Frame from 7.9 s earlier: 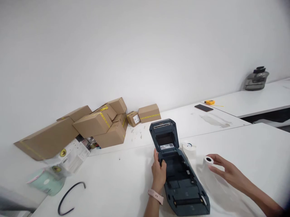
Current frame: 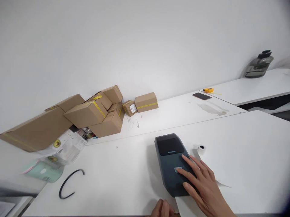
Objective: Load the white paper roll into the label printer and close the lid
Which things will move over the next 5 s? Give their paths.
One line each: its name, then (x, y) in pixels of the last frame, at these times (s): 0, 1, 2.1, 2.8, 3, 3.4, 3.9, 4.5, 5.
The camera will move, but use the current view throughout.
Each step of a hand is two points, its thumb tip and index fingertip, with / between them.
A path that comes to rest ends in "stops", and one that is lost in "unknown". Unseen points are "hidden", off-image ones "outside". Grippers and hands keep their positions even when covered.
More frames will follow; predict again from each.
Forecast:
dark teal label printer with hinged lid: (174, 164) (177, 165) (173, 155) stops
large white paper roll: hidden hidden (172, 155) (171, 156) (171, 156) (174, 156) (196, 123) (183, 128) (182, 128)
right hand: (185, 181)/(177, 171) (202, 180)/(196, 162) (165, 106)/(165, 103) unknown

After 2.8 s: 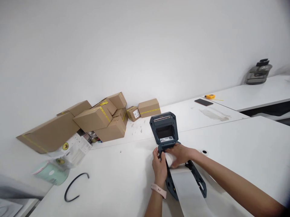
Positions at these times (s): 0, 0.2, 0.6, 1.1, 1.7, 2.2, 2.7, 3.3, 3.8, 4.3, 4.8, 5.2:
large white paper roll: (174, 159) (174, 160) (176, 158) (195, 127) (185, 133) stops
small white paper roll with black core: (204, 153) (204, 153) (204, 153) (204, 153) (204, 153) (204, 153) (189, 153) (175, 161) (174, 156) (177, 162) stops
left hand: (162, 152)/(158, 147) (162, 152)/(156, 144) (161, 152)/(155, 144) (163, 152)/(156, 145) (163, 152)/(157, 145) (163, 152)/(159, 145) (161, 152)/(161, 148) (163, 153)/(163, 152) (164, 161)/(166, 154) (179, 178)/(184, 174) (187, 190)/(193, 189) (192, 199)/(197, 199)

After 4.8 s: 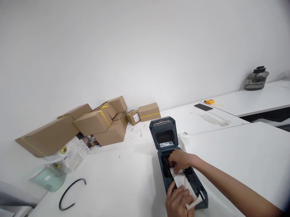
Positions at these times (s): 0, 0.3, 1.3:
left hand: (187, 199)/(194, 199) (193, 210)/(199, 210) (194, 216)/(200, 214)

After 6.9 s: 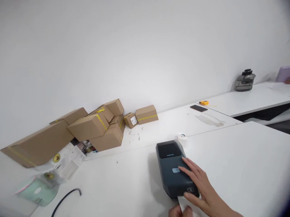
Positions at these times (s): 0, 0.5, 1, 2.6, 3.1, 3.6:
dark teal label printer with hinged lid: (175, 168) (175, 163) (171, 160) stops
large white paper roll: (181, 139) (181, 139) (181, 139) (181, 139) (182, 140) (179, 149)
small white paper roll with black core: hidden (173, 164) (173, 164) (201, 159) stops
right hand: (185, 190)/(179, 168) (171, 131)/(165, 127) (164, 117)/(163, 111) (204, 161)/(198, 153) (183, 142)/(180, 134) (191, 157)/(177, 149)

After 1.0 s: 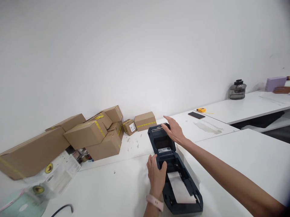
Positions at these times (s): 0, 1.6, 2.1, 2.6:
large white paper roll: (182, 148) (182, 148) (182, 148) (180, 159)
small white paper roll with black core: (173, 175) (202, 168) stops
left hand: (162, 163)/(157, 157) (161, 163)/(160, 159) (161, 163)/(162, 162) (160, 163)/(161, 163)
right hand: (163, 125)/(162, 119) (205, 171)/(199, 162) (183, 150)/(180, 141) (192, 166)/(178, 158)

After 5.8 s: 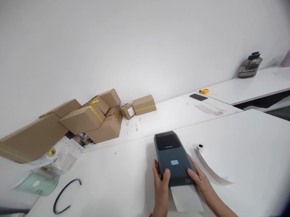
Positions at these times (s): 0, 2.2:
right hand: (188, 166)/(186, 155) (190, 174)/(186, 157)

